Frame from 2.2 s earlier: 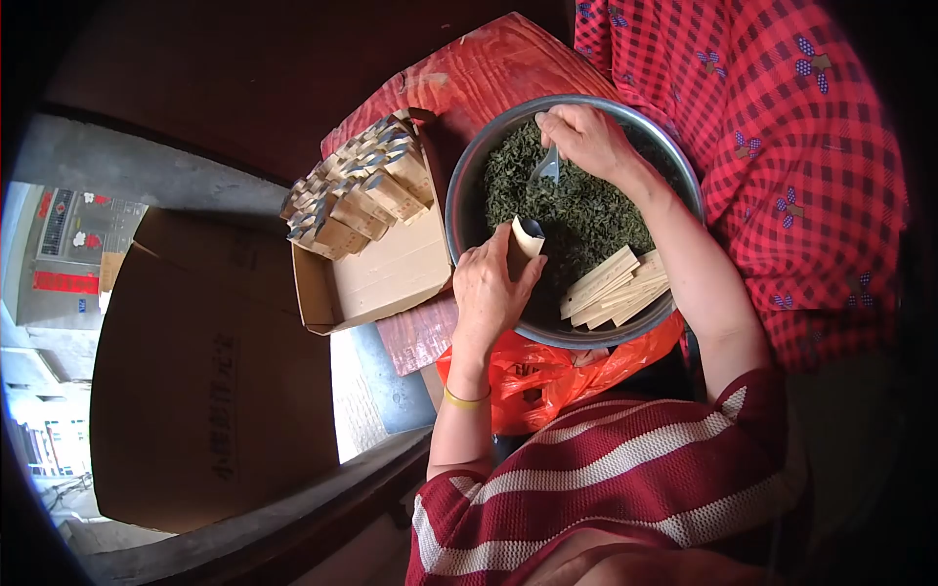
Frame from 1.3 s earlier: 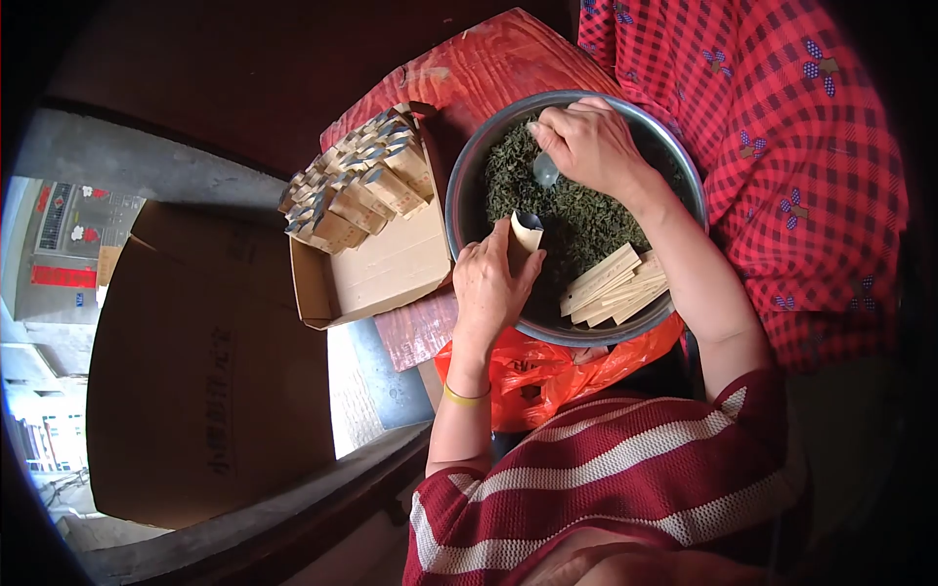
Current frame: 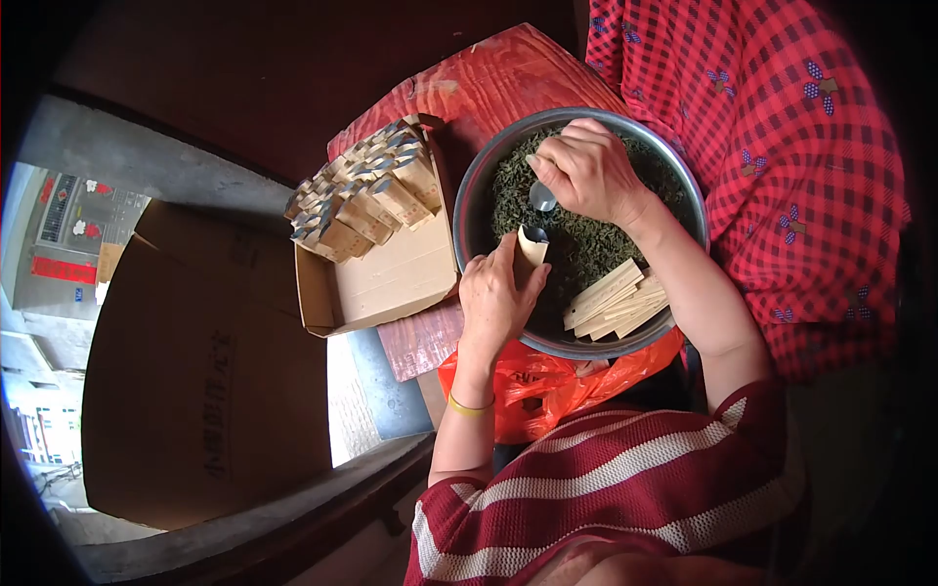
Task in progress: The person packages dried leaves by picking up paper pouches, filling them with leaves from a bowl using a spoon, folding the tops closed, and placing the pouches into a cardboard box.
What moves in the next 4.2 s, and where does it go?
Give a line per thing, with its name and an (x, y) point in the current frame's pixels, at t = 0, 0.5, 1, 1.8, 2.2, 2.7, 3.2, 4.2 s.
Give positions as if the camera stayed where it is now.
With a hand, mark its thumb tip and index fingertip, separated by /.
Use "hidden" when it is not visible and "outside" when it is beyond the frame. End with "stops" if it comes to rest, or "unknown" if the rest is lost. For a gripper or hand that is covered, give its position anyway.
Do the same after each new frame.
small metal spoon: (542, 195) (549, 191) (543, 202) (531, 226) (558, 216) (542, 206) (539, 198) (530, 224)
right hand: (534, 159)/(550, 163) (545, 147)/(555, 167) (511, 207)/(534, 208) (515, 192)/(534, 196) (540, 182)/(556, 185) (540, 151)/(554, 167) (537, 167)/(551, 170) (517, 197)/(539, 200)

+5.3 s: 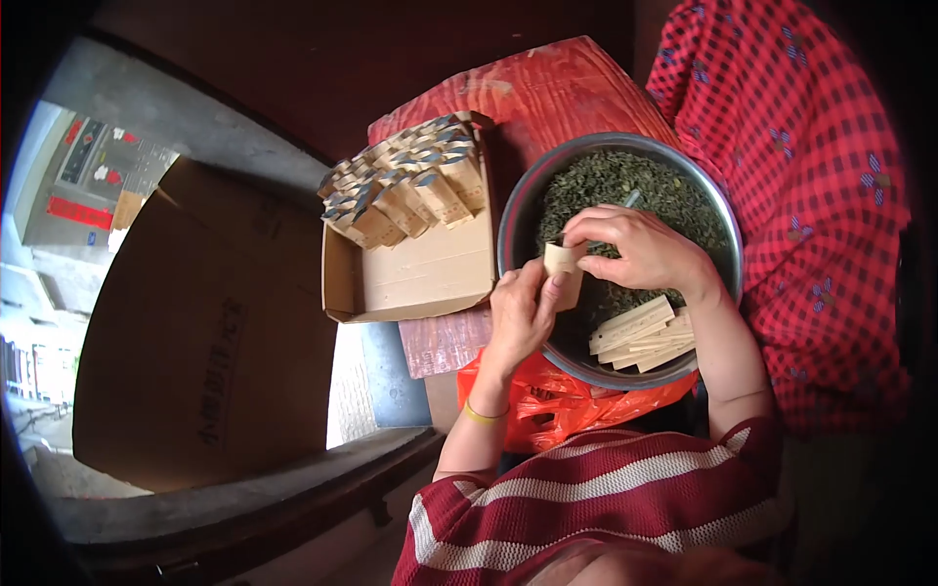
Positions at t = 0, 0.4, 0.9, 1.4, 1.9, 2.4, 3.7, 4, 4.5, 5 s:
left hand: (562, 274)/(554, 271) (557, 276)/(554, 281) (557, 281)/(553, 286) (556, 277)/(550, 279) (548, 271)/(541, 285) (540, 270)/(531, 288) (442, 200)/(432, 190) (579, 281)/(585, 269) (614, 337)/(618, 317) (613, 321)/(599, 322)
right hand: (587, 263)/(579, 248) (582, 305)/(584, 288) (584, 304)/(582, 292) (580, 255)/(566, 235) (571, 274)/(574, 257) (568, 281)/(585, 270) (582, 256)/(580, 254) (594, 227)/(594, 232) stops

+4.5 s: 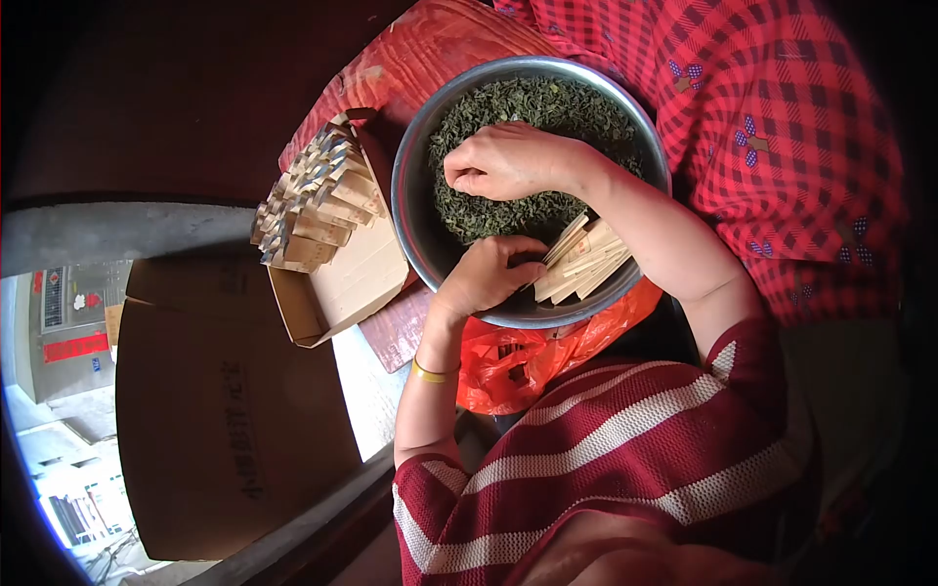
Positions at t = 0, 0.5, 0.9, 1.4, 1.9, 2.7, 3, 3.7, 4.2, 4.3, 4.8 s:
small metal spoon: (510, 130) (510, 130) (510, 130) (510, 130) (510, 130) (493, 175) (500, 176) (494, 179) (476, 160) stops
kraft paper pouch: (564, 243) (550, 239) (469, 204) (460, 223) (481, 216) (471, 220) (467, 217) (459, 216) stops
left hand: (542, 271)/(542, 249) (531, 256)/(520, 262) (443, 217)/(458, 219) (429, 228)/(451, 227) (491, 232)/(452, 201) (485, 233)/(455, 208) (485, 229)/(451, 207) (479, 227)/(440, 199) (476, 228)/(432, 198) stops
right hand: (466, 182)/(467, 181) (465, 181)/(467, 180) (434, 161)/(438, 163) (437, 183)/(436, 197) (489, 196)/(455, 200) (479, 153)/(473, 141) (508, 145)/(508, 139) (501, 156)/(499, 150) (494, 152)/(487, 151) (488, 158)/(484, 154) (505, 179)/(503, 165)

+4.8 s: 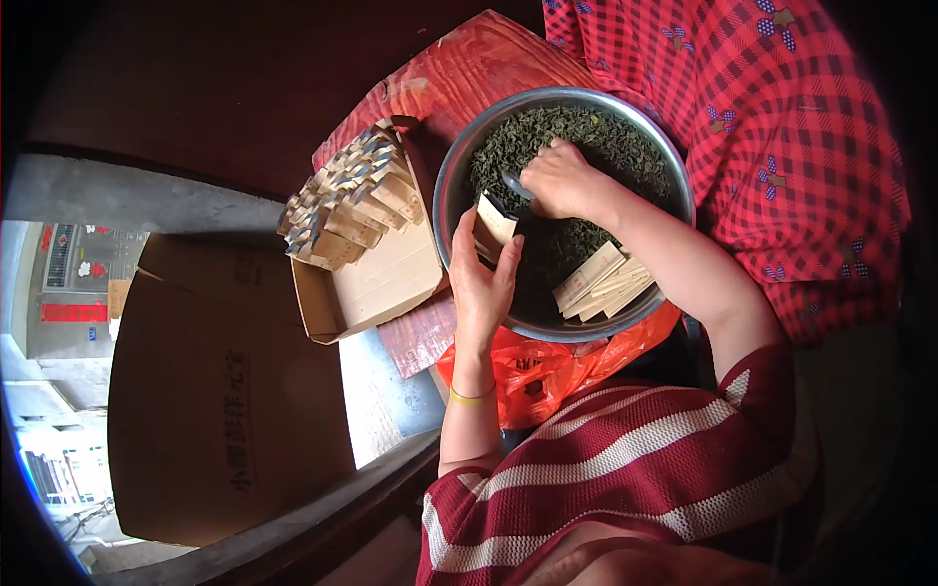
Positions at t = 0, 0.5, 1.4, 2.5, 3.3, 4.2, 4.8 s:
small metal spoon: (516, 185) (518, 179) (521, 182) hidden (520, 200) (494, 191) (521, 207)
right hand: (544, 200)/(542, 186) (532, 161)/(530, 162) (506, 141)/(519, 156) (484, 192)/(498, 184) (506, 177)/(520, 180) (488, 173)/(504, 165) (506, 188)/(523, 192)

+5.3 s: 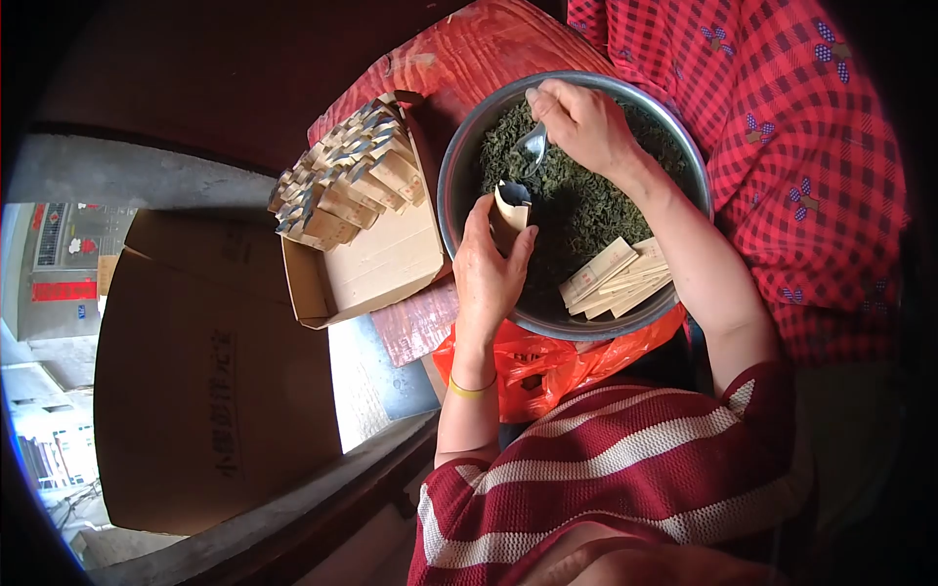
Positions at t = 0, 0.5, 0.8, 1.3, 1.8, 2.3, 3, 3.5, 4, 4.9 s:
small metal spoon: (532, 145) (515, 187) (512, 196) (526, 164) (534, 146) stops
left hand: (531, 230)/(493, 199) (529, 231)/(491, 199) (531, 232)/(491, 200) (530, 231)/(484, 190) (514, 224)/(476, 187) (530, 233)/(514, 217) (538, 237)/(511, 208) stops
right hand: (533, 93)/(544, 108) (507, 161)/(527, 159) (497, 178)/(521, 175) (522, 121)/(537, 122) (525, 203)/(509, 192) (526, 219)/(523, 202) (529, 238)/(522, 225) (516, 223)/(506, 201) stops

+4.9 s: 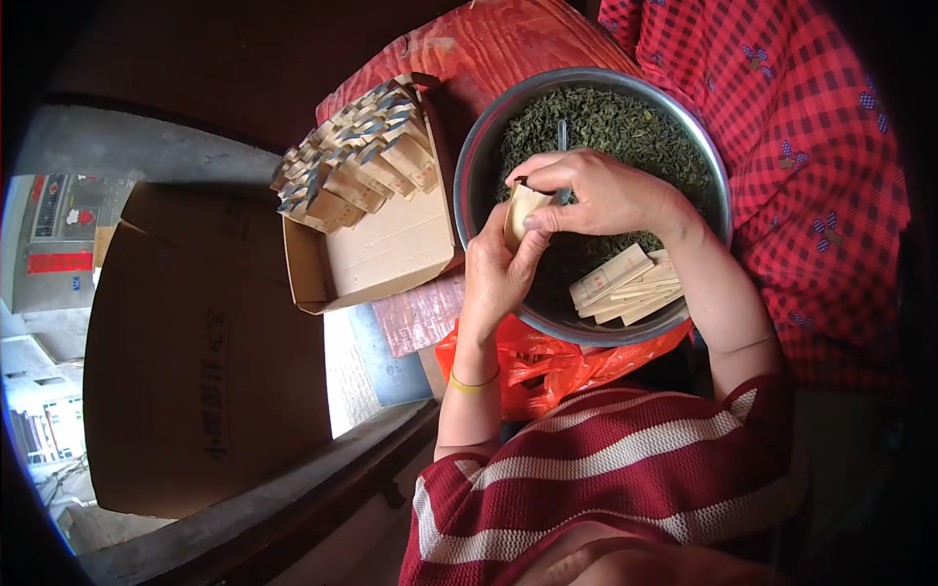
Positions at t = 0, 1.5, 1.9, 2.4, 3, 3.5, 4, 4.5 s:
left hand: (548, 225)/(531, 207) (549, 234)/(530, 216) (550, 231)/(530, 211) (529, 215)/(537, 216) (516, 217)/(521, 232) stops
right hand: (533, 225)/(531, 203) (539, 244)/(540, 226) (536, 230)/(549, 216) (535, 222)/(545, 207) (534, 229)/(548, 208) (533, 235)/(553, 211) (533, 225)/(551, 196) (537, 208)/(532, 178)

